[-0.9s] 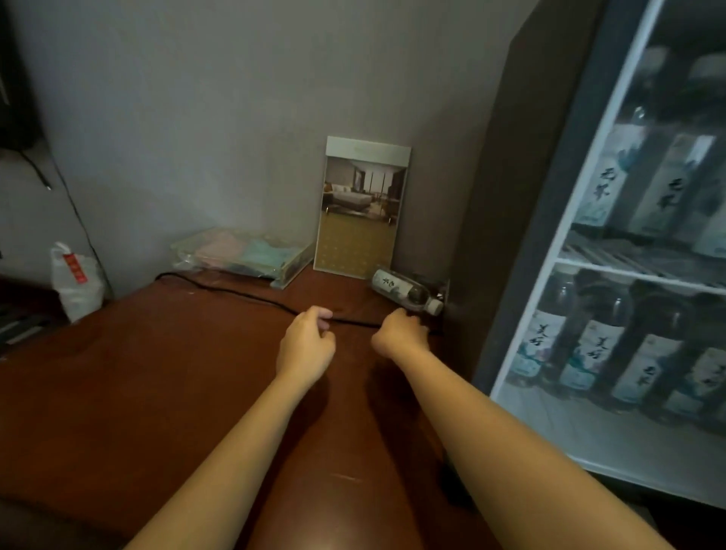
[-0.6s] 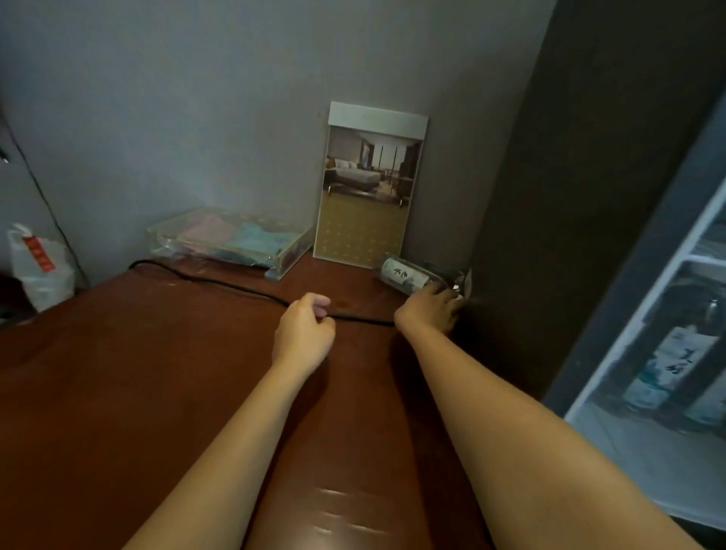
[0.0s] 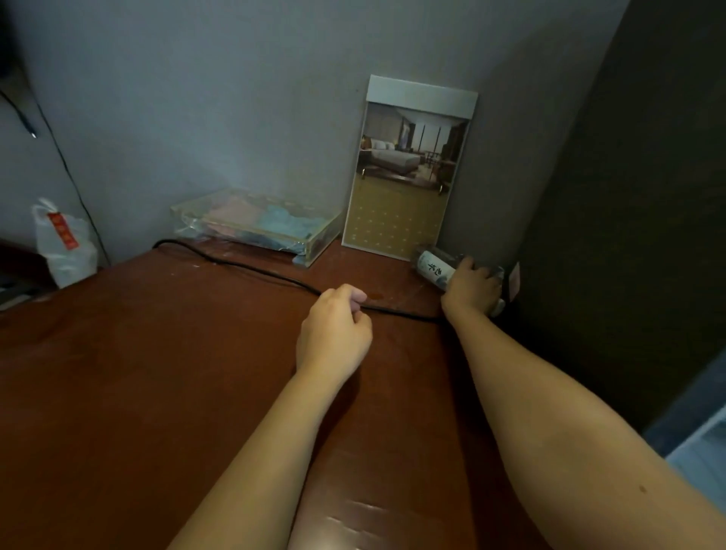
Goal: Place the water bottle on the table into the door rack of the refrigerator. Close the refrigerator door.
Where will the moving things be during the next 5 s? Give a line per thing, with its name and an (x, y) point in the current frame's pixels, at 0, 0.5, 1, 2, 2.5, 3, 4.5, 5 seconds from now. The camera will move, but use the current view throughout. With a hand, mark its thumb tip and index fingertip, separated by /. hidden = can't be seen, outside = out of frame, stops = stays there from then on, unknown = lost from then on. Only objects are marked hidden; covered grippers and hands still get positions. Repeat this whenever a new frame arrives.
clear water bottle with white cap: (456, 278) (392, 293) (376, 304) outside hidden outside outside outside
left hand: (358, 308)/(366, 293) (365, 327)/(364, 253) (412, 329)/(367, 280) outside/(654, 333) outside outside unknown
right hand: (454, 284)/(472, 264) (402, 307)/(400, 269) (417, 289)/(435, 259) outside unknown

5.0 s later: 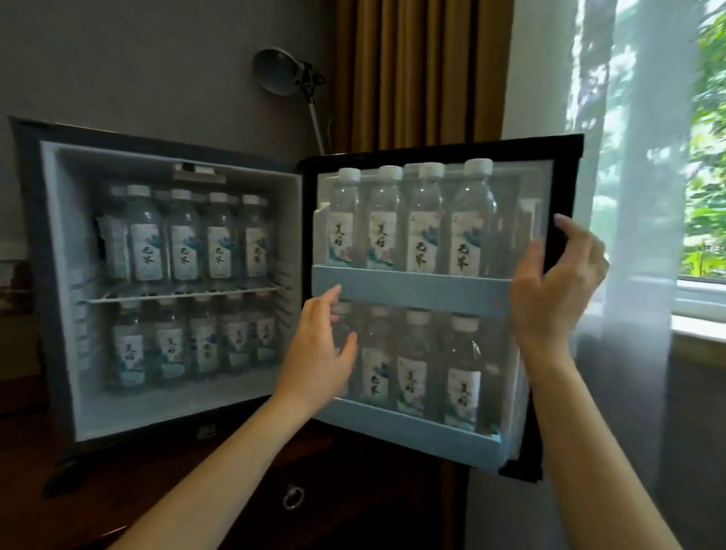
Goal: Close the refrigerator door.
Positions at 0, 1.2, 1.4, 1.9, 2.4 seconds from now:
dark gray mini fridge door: (437, 306) (224, 352) (187, 346) (188, 308) (207, 295)
left hand: (355, 328)/(339, 280) (140, 452)/(128, 375) (126, 435)/(76, 349) (36, 347)/outside (48, 343)/(28, 314)
right hand: (539, 241)/(556, 218) (179, 282)/(273, 185) (50, 289)/(123, 187) (54, 293)/(52, 237) (82, 304)/(71, 243)

